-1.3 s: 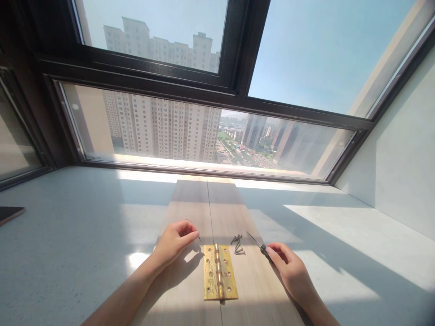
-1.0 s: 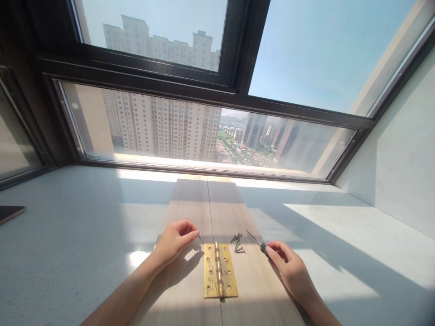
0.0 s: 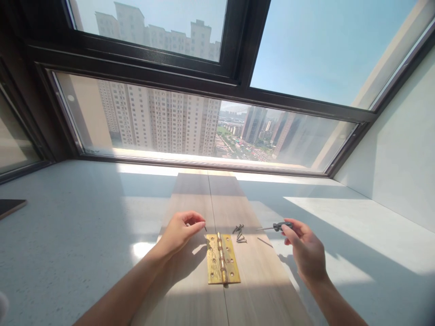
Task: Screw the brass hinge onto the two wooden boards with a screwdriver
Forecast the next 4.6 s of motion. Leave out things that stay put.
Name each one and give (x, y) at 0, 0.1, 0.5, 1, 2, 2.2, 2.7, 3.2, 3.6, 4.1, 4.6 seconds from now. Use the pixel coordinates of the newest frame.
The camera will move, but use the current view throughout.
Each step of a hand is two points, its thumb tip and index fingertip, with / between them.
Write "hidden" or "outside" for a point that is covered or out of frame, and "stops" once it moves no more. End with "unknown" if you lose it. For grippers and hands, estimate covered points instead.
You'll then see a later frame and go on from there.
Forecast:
small black-handled screwdriver: (276, 226) (274, 220) (231, 205) (230, 211) (252, 213) (252, 214) (253, 214) (253, 234) (251, 239) (264, 233) (265, 249)
metal screw: (205, 228) (211, 231) (213, 233) (213, 237) (188, 218) stops
left hand: (206, 224)/(205, 226) (210, 225)/(209, 229) (211, 234)/(216, 235) (212, 236)/(216, 239) (184, 216)/(186, 216) (184, 216)/(186, 215) (184, 216)/(186, 216) (184, 216)/(185, 216) (183, 215)/(185, 215) (184, 215)/(185, 216) (185, 217)/(188, 217)
right hand: (284, 225)/(285, 221) (283, 214)/(283, 211) (235, 195)/(235, 191) (231, 201)/(231, 197) (259, 202)/(256, 204) (259, 202)/(256, 203) (260, 202)/(256, 203) (258, 224)/(259, 222) (256, 233)/(259, 232) (272, 227)/(274, 227) (273, 240)/(270, 243)

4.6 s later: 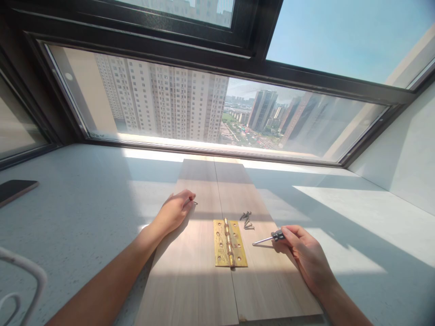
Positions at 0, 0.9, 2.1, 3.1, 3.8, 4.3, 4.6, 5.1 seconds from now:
small black-handled screwdriver: (274, 236) (240, 210) (241, 211) (251, 204) stops
metal screw: (195, 203) (196, 202) (195, 202) (220, 222) (222, 223) stops
left hand: (192, 202)/(195, 203) (192, 201)/(194, 202) (193, 201)/(195, 201) (217, 219)/(222, 224) (221, 220)/(227, 225) (223, 221)/(226, 226) (223, 223)/(230, 220) (224, 222)/(228, 216)
right hand: (283, 228)/(280, 231) (244, 202)/(246, 202) (248, 203)/(248, 203) (259, 195)/(260, 196) (259, 195)/(260, 195) (261, 195)/(261, 193) stops

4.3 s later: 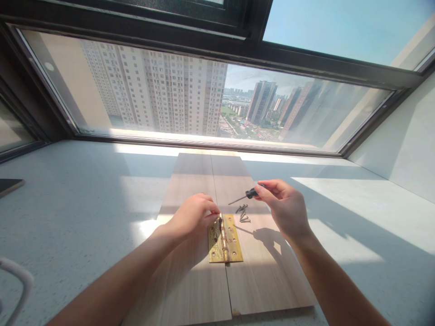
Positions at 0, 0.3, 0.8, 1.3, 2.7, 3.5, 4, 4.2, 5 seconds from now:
small black-handled screwdriver: (248, 195) (249, 194) (248, 196) (248, 197) (248, 197) (249, 197) (261, 198) stops
left hand: (217, 214)/(221, 219) (217, 217)/(225, 214) (218, 216)/(223, 209) (219, 213)/(215, 212) (218, 217)/(210, 221) (216, 213)/(209, 223) (220, 219)/(208, 220) (216, 214)/(207, 225) (215, 216)/(209, 225)
right hand: (255, 186)/(257, 185) (257, 185)/(258, 185) (257, 186)/(258, 185) (256, 187)/(258, 186) (257, 188)/(259, 186) (257, 187)/(257, 185) (269, 192)/(270, 194) stops

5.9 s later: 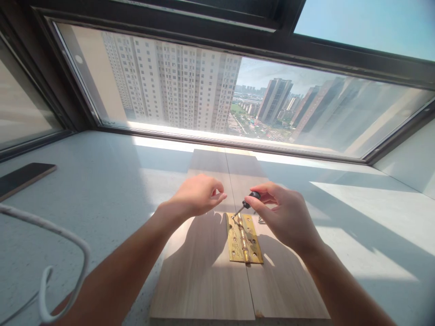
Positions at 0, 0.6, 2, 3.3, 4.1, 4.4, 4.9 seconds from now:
small black-handled screwdriver: (245, 205) (237, 203) (232, 209) (241, 210) (232, 211) (238, 210) (240, 210)
left hand: (226, 195)/(221, 198) (215, 193)/(207, 201) stops
right hand: (249, 198)/(250, 194) (237, 197)/(242, 196) (243, 205)/(245, 207) (244, 213)/(251, 208) (231, 209)/(245, 209) (248, 211)/(244, 208) (248, 210)/(247, 209)

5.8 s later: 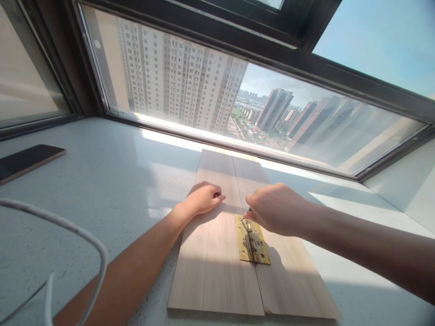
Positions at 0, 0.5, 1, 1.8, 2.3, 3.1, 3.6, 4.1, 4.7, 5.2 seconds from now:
left hand: (225, 197)/(218, 202) (225, 196)/(218, 202) (225, 196)/(218, 202) (224, 196)/(219, 202) (225, 196)/(218, 202) (224, 197)/(217, 203) (221, 190)/(216, 197) (212, 182)/(211, 176) (218, 184)/(218, 184) (267, 299)/(263, 297)
right hand: (251, 216)/(262, 215) (248, 214)/(262, 216) (250, 215)/(259, 216) (254, 219)/(257, 218) (258, 216)/(261, 226) (255, 219)/(251, 221) (255, 218)/(258, 229) (257, 219)/(253, 225) (253, 221)/(247, 216) (255, 217)/(251, 217)

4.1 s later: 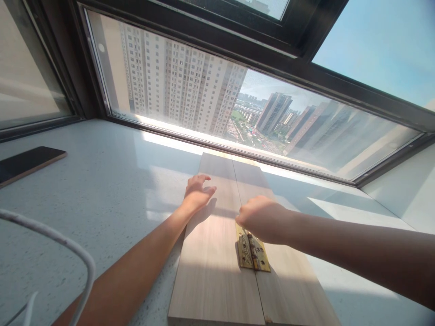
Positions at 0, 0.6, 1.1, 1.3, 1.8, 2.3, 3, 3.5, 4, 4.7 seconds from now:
small black-handled screwdriver: hidden hidden (245, 224) (244, 220) (245, 219) (247, 221) (248, 223) hidden hidden (260, 218)
left hand: (213, 187)/(212, 180) (220, 189)/(219, 189) (269, 308)/(264, 306) (270, 307)/(263, 303) (272, 305)/(268, 308) (278, 306)/(275, 311) (280, 311)/(273, 314) (282, 309)/(277, 303) (280, 308)/(275, 301) (280, 311)/(273, 294)
right hand: (258, 225)/(255, 232) (254, 227)/(248, 222) (257, 223)/(252, 223) (256, 220)/(251, 220) (258, 218)/(251, 219) (259, 221)/(253, 222) (259, 223)/(253, 222) (261, 226)/(253, 228) unknown

